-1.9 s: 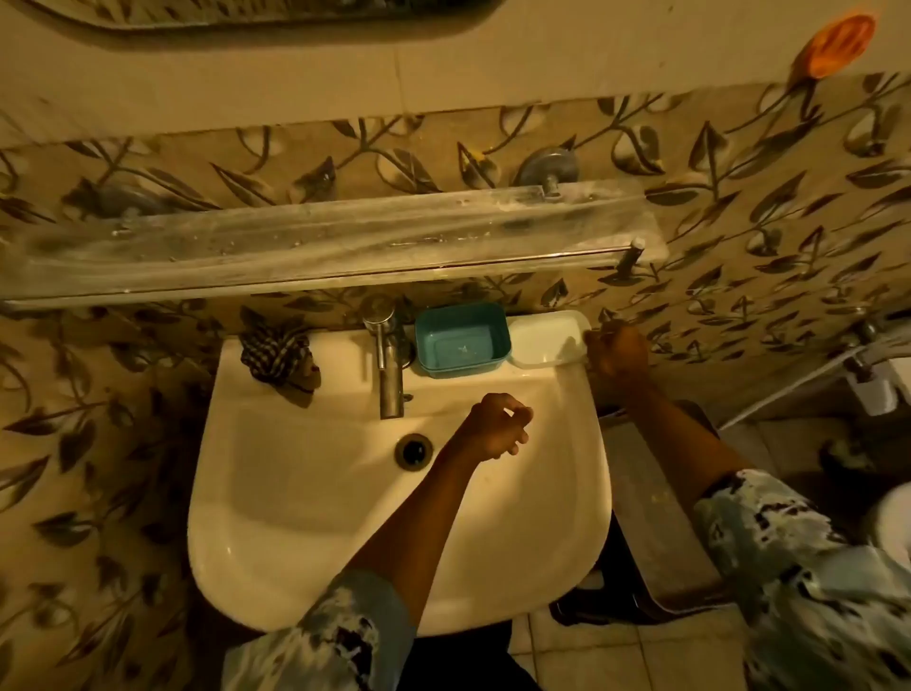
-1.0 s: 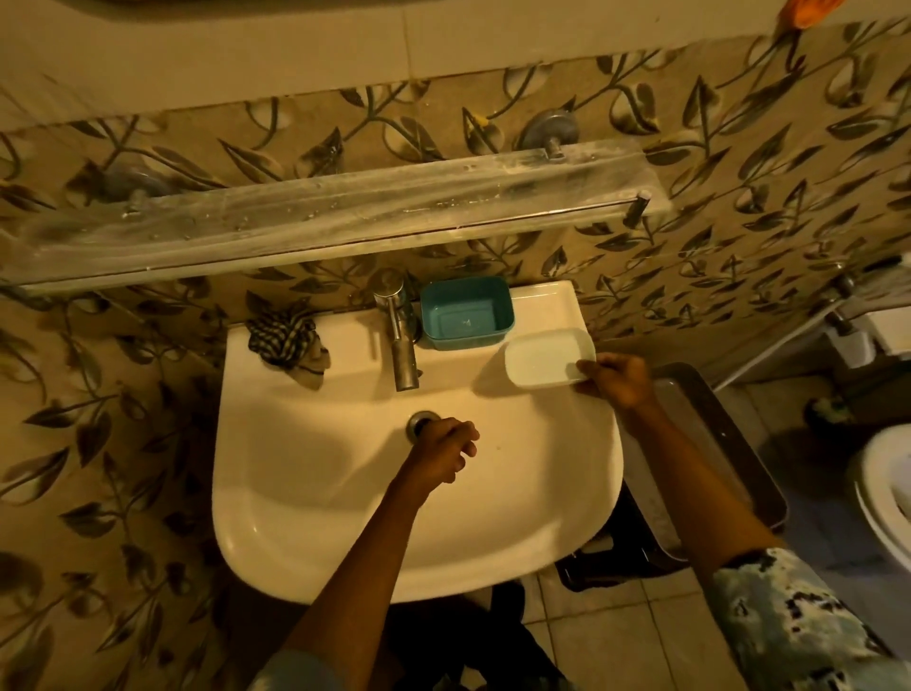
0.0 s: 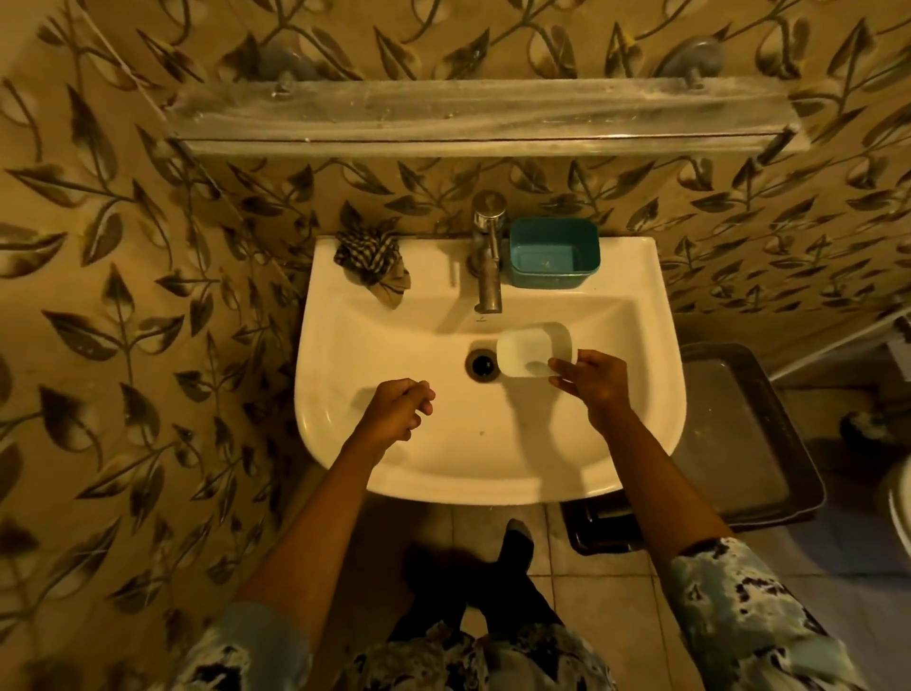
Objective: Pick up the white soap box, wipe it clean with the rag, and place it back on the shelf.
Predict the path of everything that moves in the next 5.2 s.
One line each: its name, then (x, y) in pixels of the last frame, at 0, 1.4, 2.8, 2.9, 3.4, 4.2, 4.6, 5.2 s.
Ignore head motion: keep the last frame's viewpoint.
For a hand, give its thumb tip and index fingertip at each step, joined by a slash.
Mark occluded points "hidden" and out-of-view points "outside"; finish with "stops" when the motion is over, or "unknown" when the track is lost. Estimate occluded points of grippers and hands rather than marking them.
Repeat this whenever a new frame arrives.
white soap box: (535, 350) (555, 331) (480, 369) (478, 371) (493, 376) (531, 372) (571, 388) (582, 396)
checkered rag: (372, 262) (372, 262) (393, 349) (396, 354) (469, 335) (511, 330) (574, 365) (554, 411)
left hand: (424, 385)/(433, 400) (445, 369)/(452, 375) (386, 308)/(389, 303) (396, 322)/(396, 330) (473, 356)/(463, 350) (502, 336)/(497, 329) (553, 393)/(573, 373) (523, 412)/(559, 404)
right hand: (549, 363)/(566, 367) (576, 343)/(585, 327) (503, 377)/(506, 382) (496, 382)/(504, 369) (481, 394)/(504, 351) (542, 361)/(540, 339) (600, 351)/(569, 327) (605, 372)/(578, 359)

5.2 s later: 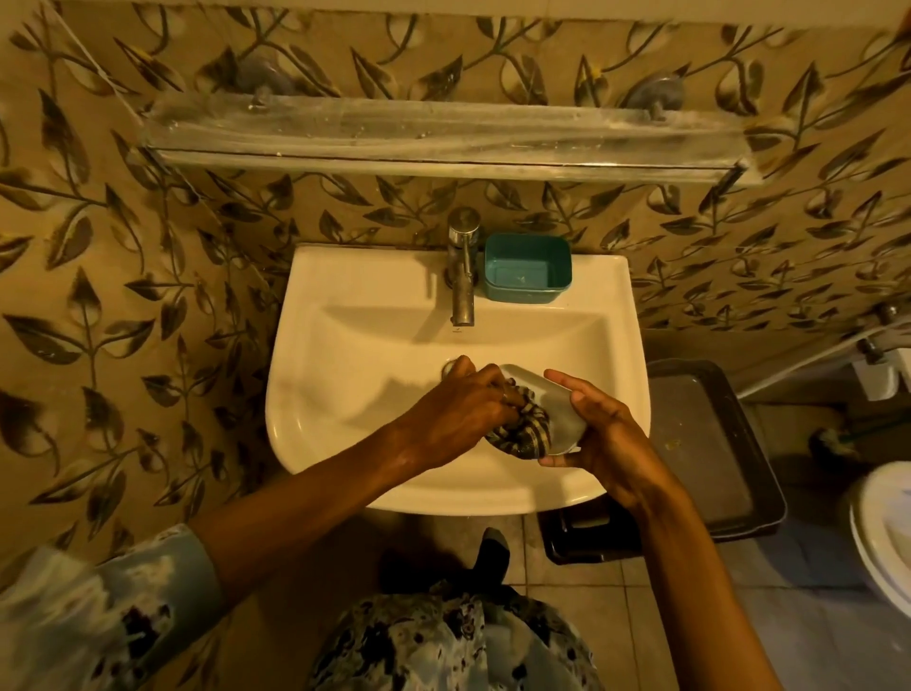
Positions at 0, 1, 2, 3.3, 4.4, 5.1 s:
white soap box: (544, 410) (567, 367) (547, 376) (508, 405) (539, 378) (564, 371)
checkered rag: (520, 425) (467, 368) (497, 350) (502, 348) (538, 354) (549, 397)
left hand: (488, 425)/(523, 418) (451, 379)/(471, 351) (493, 379)/(492, 338) (486, 373)/(491, 343) (524, 386)/(549, 365) (521, 432)/(562, 410)
right hand: (566, 388)/(542, 375) (592, 361)/(586, 343) (538, 389)/(562, 351) (548, 375)/(518, 369) (567, 364)/(531, 352) (589, 364)/(554, 357)

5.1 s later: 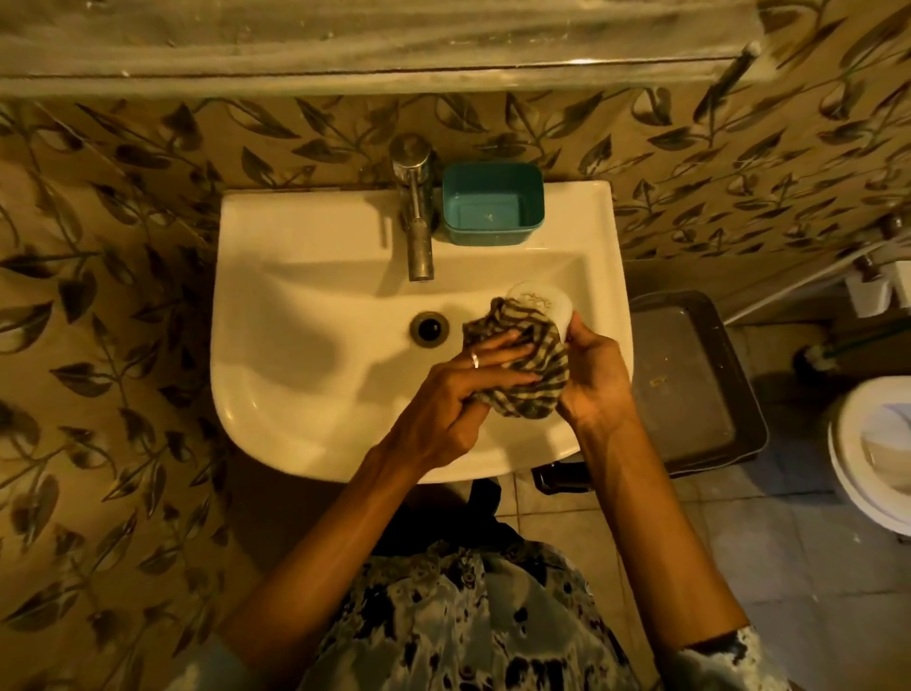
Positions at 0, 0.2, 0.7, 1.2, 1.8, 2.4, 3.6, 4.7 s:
white soap box: (535, 325) (515, 357) (532, 338) (549, 320) (528, 351) (473, 332) outside outside
checkered rag: (518, 358) (538, 306) (527, 330) (524, 351) (411, 373) (313, 211) stops
left hand: (487, 400)/(531, 373) (514, 325)/(545, 291) (526, 375)/(568, 347) (502, 398)/(540, 354) (396, 355)/(412, 344) (292, 226)/(261, 228) outside outside
right hand: (562, 316)/(525, 309) (545, 333)/(520, 321) (565, 323)/(529, 311) (581, 306)/(545, 300) (563, 316)/(533, 312) (486, 292)/(474, 284) outside (326, 2)/outside

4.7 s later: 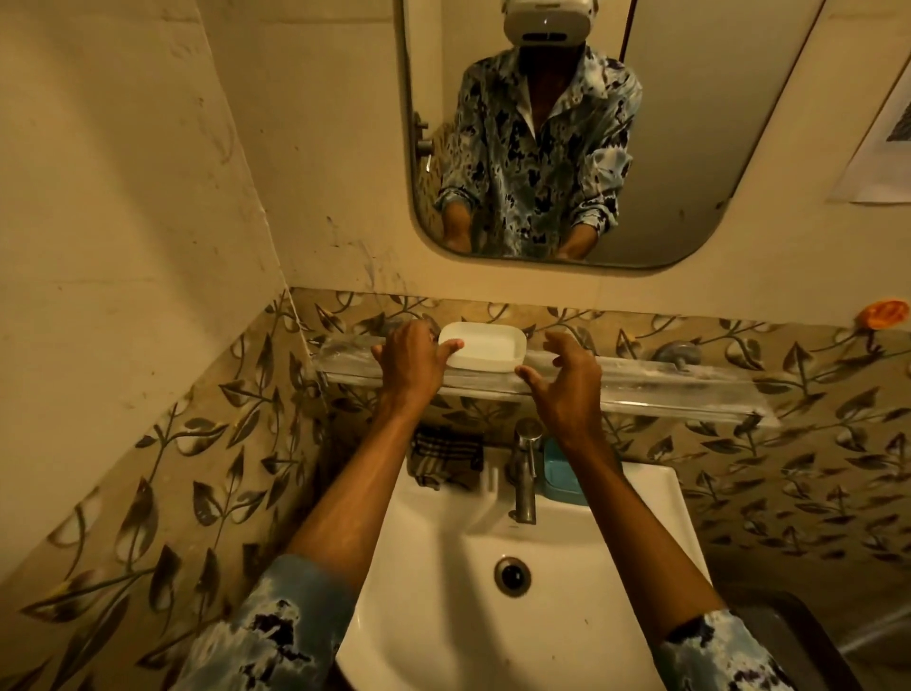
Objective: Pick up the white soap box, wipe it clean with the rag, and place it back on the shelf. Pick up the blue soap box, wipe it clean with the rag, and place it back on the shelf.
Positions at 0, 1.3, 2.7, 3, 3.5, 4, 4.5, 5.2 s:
blue soap box: (564, 477) (605, 540) (570, 651) (576, 637) (621, 594) (611, 590) (595, 567) (579, 567)
checkered rag: (446, 459) (446, 459) (524, 670) (529, 637) (501, 570) (573, 572) (581, 599) (592, 637)
left hand: (459, 337)/(438, 345) (447, 494)/(441, 496) (546, 604)/(552, 612) (572, 636)/(574, 605) (517, 566)/(503, 526) (577, 591)/(582, 537) (628, 613)/(631, 626) (624, 591)/(636, 597)
right hand: (517, 366)/(541, 335) (637, 551)/(654, 548) (589, 594)/(584, 581) (592, 573)/(588, 565) (665, 570)/(662, 553) (646, 558)/(627, 548) (643, 550)/(627, 539) (629, 539)/(611, 536)

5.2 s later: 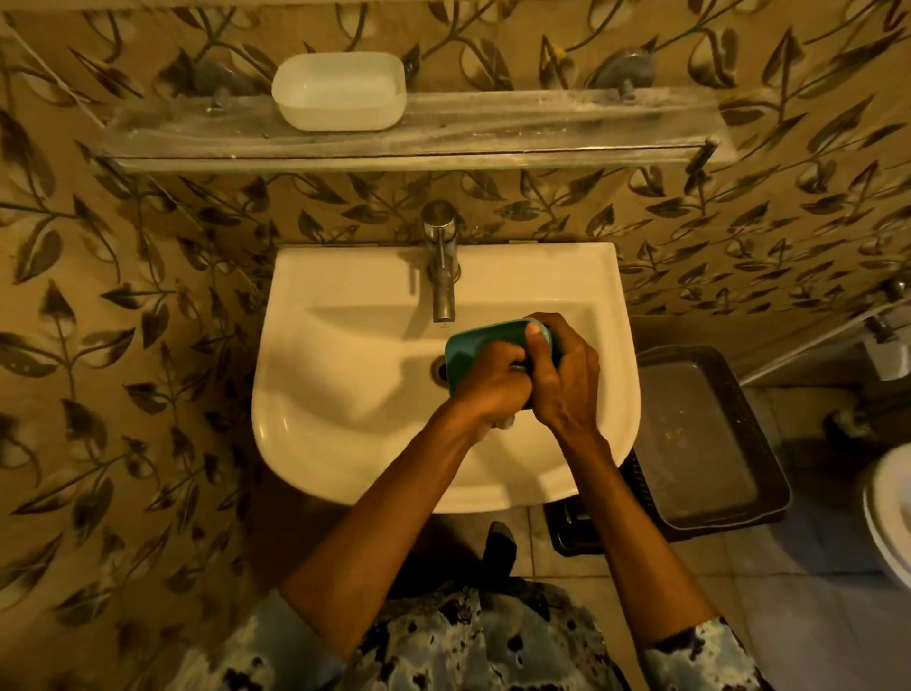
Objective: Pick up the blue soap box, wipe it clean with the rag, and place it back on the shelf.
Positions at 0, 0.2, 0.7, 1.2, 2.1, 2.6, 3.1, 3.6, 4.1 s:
blue soap box: (491, 356) (521, 359) (486, 348) (489, 384) (529, 357) (498, 325) (498, 349) (517, 347) (531, 348)
checkered rag: (504, 416) (522, 392) (522, 377) (538, 415) (510, 362) (512, 337) (468, 374) (460, 361) (508, 373)
left hand: (534, 372)/(547, 376) (515, 404)/(525, 382) (523, 332)/(536, 332) (535, 380)/(547, 364) (500, 336)/(510, 324) (529, 354)/(518, 315) (497, 396)/(519, 368) (511, 379)/(527, 367) (500, 346)/(513, 343)
right hand: (539, 322)/(525, 321) (568, 326)/(553, 318) (555, 336)/(532, 326) (540, 341)/(519, 362) (528, 406)/(556, 341) (517, 372)/(537, 345) (523, 354)/(519, 338) (528, 370)/(546, 341) (530, 375)/(552, 338)

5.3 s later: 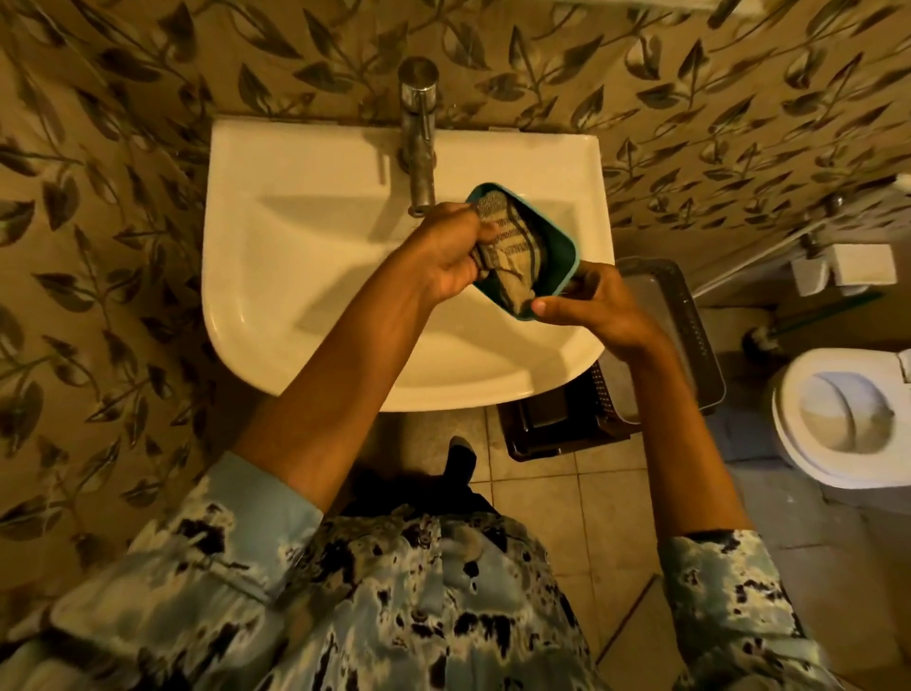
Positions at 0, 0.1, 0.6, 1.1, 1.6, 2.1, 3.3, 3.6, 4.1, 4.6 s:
blue soap box: (524, 251) (525, 252) (541, 166) (535, 234) (502, 228) (528, 246) (549, 224) (570, 217) (508, 192) (475, 198)
checkered rag: (508, 251) (506, 250) (583, 201) (531, 268) (456, 272) (517, 318) (560, 276) (389, 273) (462, 283) (469, 274)
left hand: (492, 237)/(512, 221) (499, 229)/(517, 215) (576, 214)/(582, 173) (515, 253)/(537, 239) (534, 267)/(518, 237) (566, 286)/(574, 283) (557, 263)/(585, 268) (404, 243)/(440, 209) (429, 161)/(488, 246) (415, 209)/(468, 227)
right hand: (531, 306)/(529, 271) (536, 301)/(539, 255) (612, 176)/(589, 162) (584, 205)/(549, 225) (574, 217)/(543, 224) (597, 213)/(568, 236) (612, 205)/(584, 235) (648, 192)/(613, 223) (541, 246)/(546, 153) (523, 239)/(497, 237)

